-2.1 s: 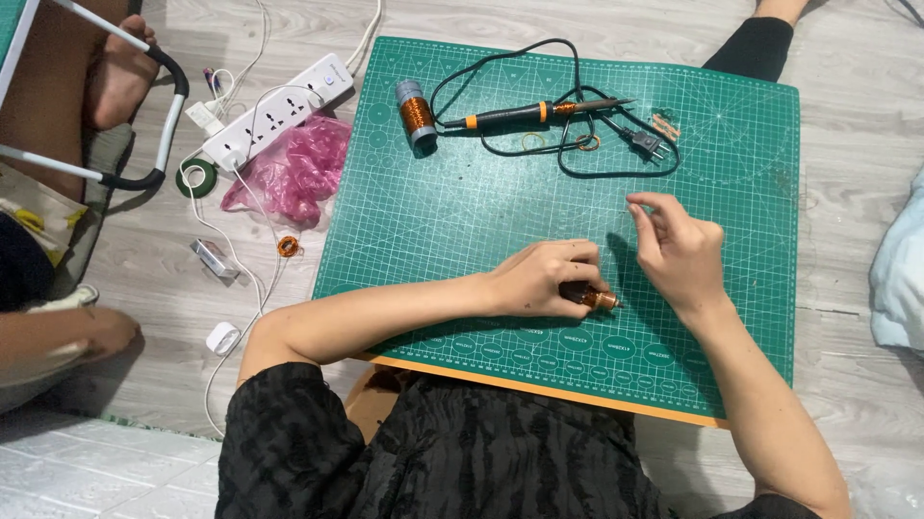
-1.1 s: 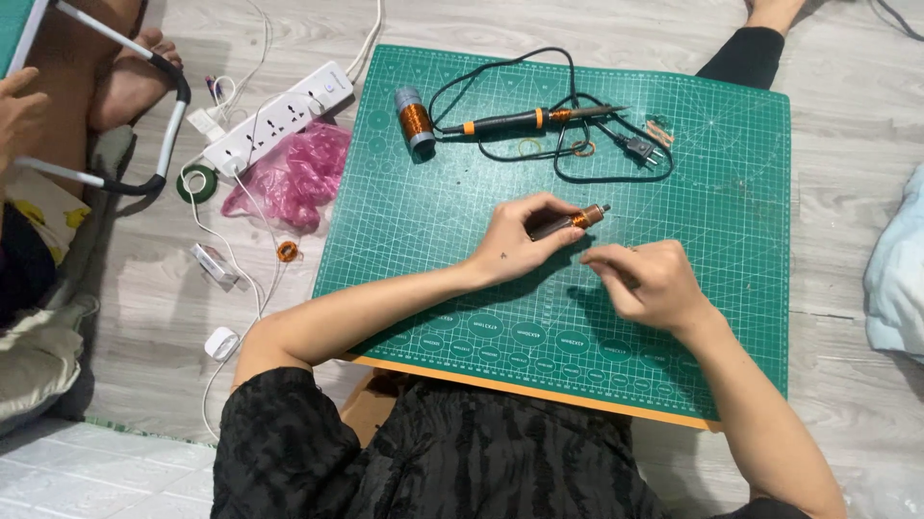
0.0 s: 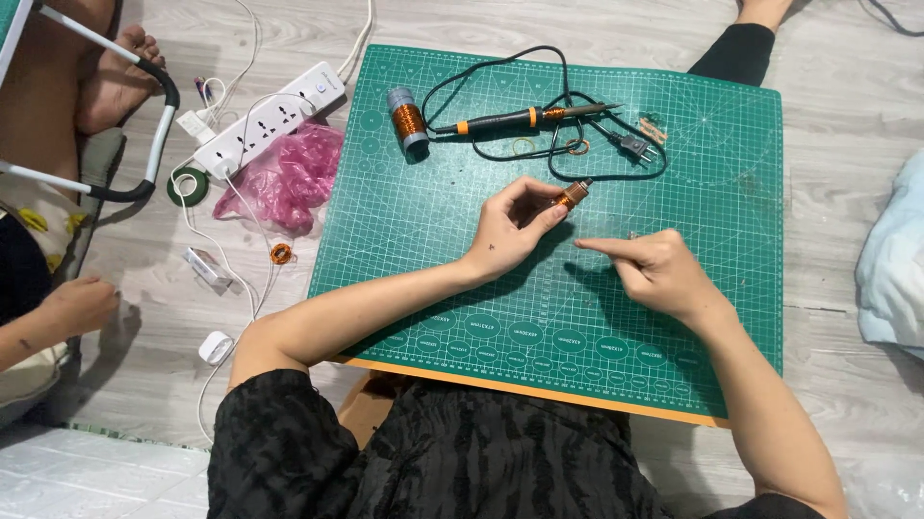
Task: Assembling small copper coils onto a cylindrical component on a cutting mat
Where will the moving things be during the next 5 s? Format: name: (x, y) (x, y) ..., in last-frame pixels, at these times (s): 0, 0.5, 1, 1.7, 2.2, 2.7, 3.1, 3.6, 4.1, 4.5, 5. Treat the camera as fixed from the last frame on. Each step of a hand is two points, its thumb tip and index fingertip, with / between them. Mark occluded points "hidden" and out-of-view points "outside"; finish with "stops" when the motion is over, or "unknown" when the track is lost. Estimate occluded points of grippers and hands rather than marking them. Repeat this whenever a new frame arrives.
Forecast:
dark cylindrical component with copper winding: (564, 199) (595, 278) (576, 243) (570, 215) (589, 258) (572, 220) (576, 224) (586, 251) (580, 255) (572, 222) (571, 220)
left hand: (568, 206)/(564, 188) (592, 295)/(599, 281) (582, 258)/(588, 231) (569, 225)/(575, 207) (590, 275)/(602, 236) (580, 235)/(581, 211) (583, 239)/(585, 211) (588, 265)/(595, 239) (589, 272)/(599, 234) (580, 237)/(581, 209) (577, 233)/(582, 208)
right hand: (620, 251)/(582, 246) (600, 232)/(597, 229) (598, 242)/(591, 248) (605, 234)/(585, 231) (611, 228)/(610, 228) (603, 237)/(600, 244) (610, 238)/(593, 238) (614, 228)/(613, 228) (602, 240)/(617, 250) (600, 235)/(602, 237) (608, 233)/(596, 232)

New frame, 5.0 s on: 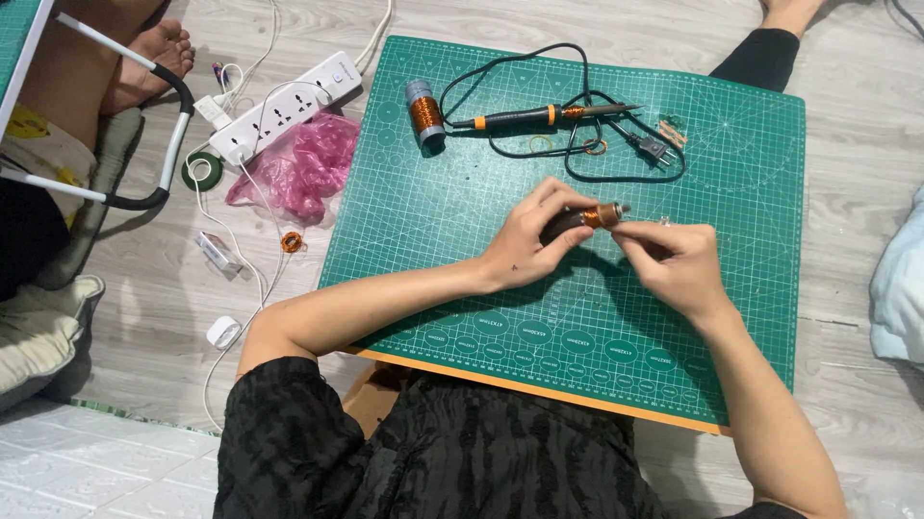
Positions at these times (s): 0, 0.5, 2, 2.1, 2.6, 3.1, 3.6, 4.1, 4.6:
dark cylindrical component with copper winding: (585, 218) (600, 256) (600, 268) (600, 268) (591, 248) (581, 214) (601, 259) (594, 260) (585, 226)
left hand: (590, 231)/(596, 206) (602, 271)/(612, 244) (599, 288)/(609, 242) (597, 289)/(608, 241) (599, 266)/(609, 231) (586, 222)/(593, 200) (602, 268)/(610, 252) (599, 283)/(599, 243) (594, 240)/(593, 220)
right hand: (622, 233)/(609, 231) (627, 223)/(628, 225) (630, 224)/(626, 233) (632, 224)/(622, 232) (618, 239)/(619, 245) (618, 236)/(603, 237) (623, 237)/(621, 237) (613, 239)/(621, 246) (610, 232)/(611, 235)

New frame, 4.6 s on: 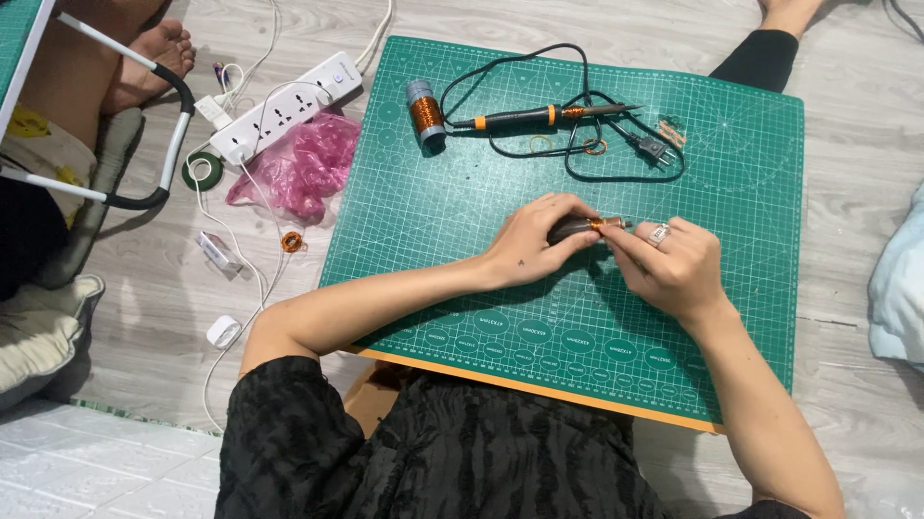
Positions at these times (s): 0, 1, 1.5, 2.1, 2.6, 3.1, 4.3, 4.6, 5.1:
dark cylindrical component with copper winding: (586, 226) (570, 207) (559, 194) (589, 258) (598, 285) (600, 288) (589, 237) (582, 219) (583, 221)
left hand: (595, 240)/(594, 221) (589, 216)/(593, 203) (576, 200)/(580, 194) (599, 273)/(612, 254) (599, 295)/(611, 279) (601, 301)/(611, 281) (601, 253)/(607, 225) (592, 232)/(595, 204) (598, 235)/(598, 206)
right hand: (610, 232)/(611, 236) (617, 233)/(597, 226) (624, 244)/(595, 247) (619, 228)/(600, 219) (613, 231)/(594, 225) (624, 226)/(602, 220) (635, 229)/(618, 229) (617, 237)/(602, 241) (613, 238)/(604, 243)

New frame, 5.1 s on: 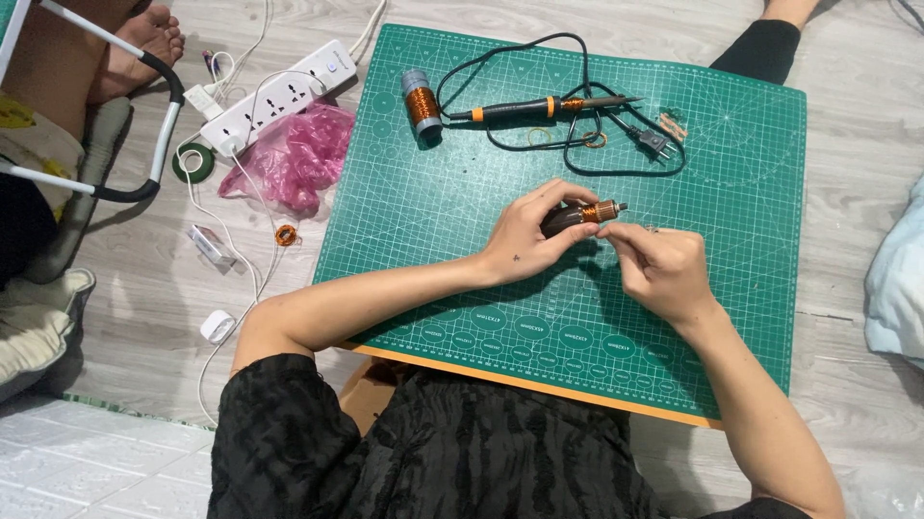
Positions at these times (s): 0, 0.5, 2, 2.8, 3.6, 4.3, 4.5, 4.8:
dark cylindrical component with copper winding: (583, 215) (578, 205) (596, 264) (585, 211) (575, 198) (564, 188) (565, 190) (565, 197)
left hand: (598, 229)/(599, 199) (596, 216)/(595, 191) (605, 279)/(613, 252) (601, 224)/(601, 195) (591, 210)/(587, 218) (582, 201)/(572, 215) (587, 205)/(577, 217) (597, 215)/(589, 217)
right hand: (614, 232)/(604, 237) (608, 239)/(602, 231) (618, 229)/(616, 231) (615, 228)/(608, 228) (608, 222)/(608, 215) (609, 229)/(607, 218) stops

